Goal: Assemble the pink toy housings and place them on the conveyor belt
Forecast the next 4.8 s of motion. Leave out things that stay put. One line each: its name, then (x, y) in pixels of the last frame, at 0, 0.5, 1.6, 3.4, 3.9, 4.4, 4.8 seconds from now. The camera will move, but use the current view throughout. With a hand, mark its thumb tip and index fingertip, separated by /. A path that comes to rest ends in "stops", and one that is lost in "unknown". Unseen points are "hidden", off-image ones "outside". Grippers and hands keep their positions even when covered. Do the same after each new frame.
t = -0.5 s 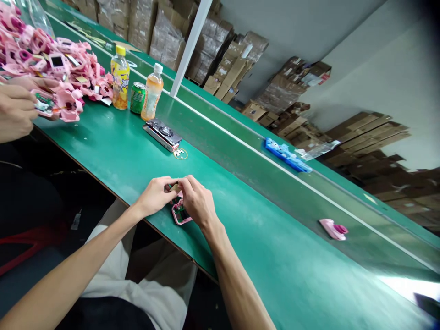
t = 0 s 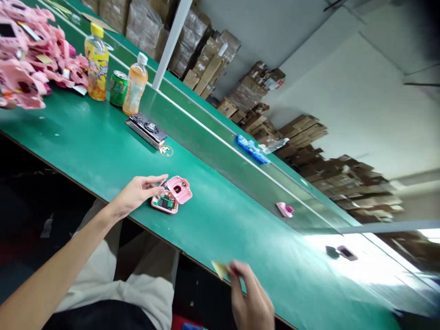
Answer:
pink toy camera housing: (172, 194) (177, 190) (174, 186) (217, 209) (216, 205) (211, 210) (211, 218)
left hand: (167, 188)/(168, 175) (170, 204)/(177, 194) (165, 193)/(168, 198) (156, 180)/(169, 169) (168, 179)/(171, 172) (180, 192)/(174, 183) (168, 214)/(164, 186)
right hand: (226, 270)/(221, 261) (234, 294)/(235, 274) (185, 209)/(170, 203) (179, 188)/(166, 183) (184, 198)/(179, 191) (194, 206)/(195, 201) (207, 220)/(208, 221)

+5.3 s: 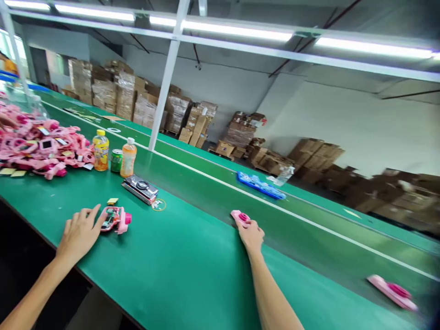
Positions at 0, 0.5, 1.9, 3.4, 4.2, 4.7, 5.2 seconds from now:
pink toy camera housing: (241, 218) (241, 232) stops
pink toy camera housing: (114, 220) (117, 240) (135, 286) (152, 270) (153, 271) (160, 275) (156, 280)
left hand: (103, 215)/(99, 207) (119, 215)/(117, 212) (143, 253)/(153, 248) (147, 295)/(157, 299) (141, 275)/(150, 273) (146, 291)/(151, 276) (141, 302)/(154, 287)
right hand: (238, 213)/(242, 219) (134, 262)/(144, 225) (150, 251)/(142, 255) unknown

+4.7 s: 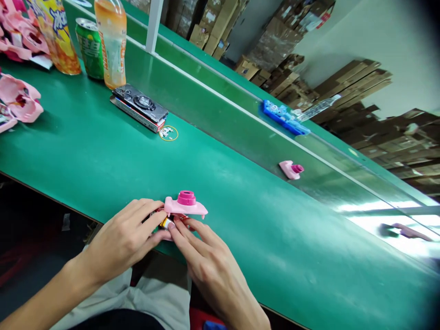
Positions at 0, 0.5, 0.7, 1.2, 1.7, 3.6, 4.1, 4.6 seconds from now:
pink toy camera housing: (180, 214) (176, 221) (175, 224) (166, 229) (178, 226) (275, 147) stops
left hand: (163, 228)/(168, 214) (159, 236)/(172, 223) (158, 234)/(175, 226) (162, 219)/(155, 179) (149, 179)/(168, 171) unknown
right hand: (186, 241)/(166, 226) (189, 252)/(182, 237) (189, 208)/(187, 197) (170, 200)/(179, 212) (178, 209)/(171, 194) (234, 133)/(242, 122) (136, 108)/(141, 98) (142, 138)/(146, 143)

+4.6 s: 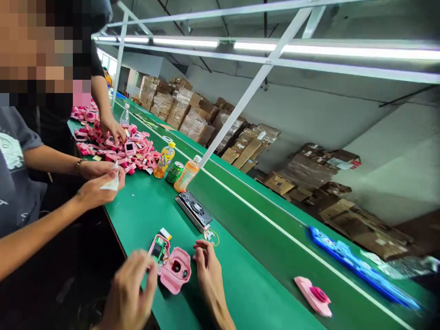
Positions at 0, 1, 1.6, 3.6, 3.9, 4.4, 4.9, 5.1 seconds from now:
pink toy camera housing: (169, 263) outside outside (217, 325) (215, 329) (213, 325) stops
right hand: (198, 242)/(195, 243) (251, 326)/(229, 311) (202, 293)/(201, 300) unknown

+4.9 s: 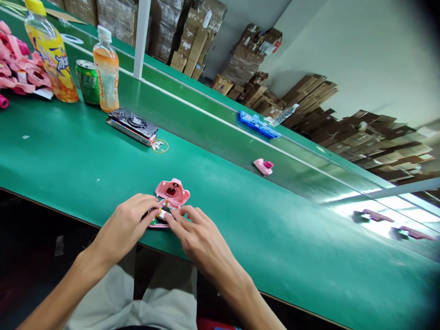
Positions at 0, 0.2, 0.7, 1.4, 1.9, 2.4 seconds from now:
pink toy camera housing: (167, 204) (167, 204) (167, 206) (159, 187) (160, 178) (165, 186)
left hand: (159, 212)/(164, 209) (158, 226)/(169, 211) (157, 227)/(164, 214) (128, 178)/(146, 161) (134, 173)/(150, 161) (149, 181)/(151, 170)
right hand: (172, 225)/(162, 215) (170, 228)/(163, 213) (169, 168)/(181, 190) (164, 182)/(150, 178) (164, 187)/(176, 197) (176, 196)/(166, 190)

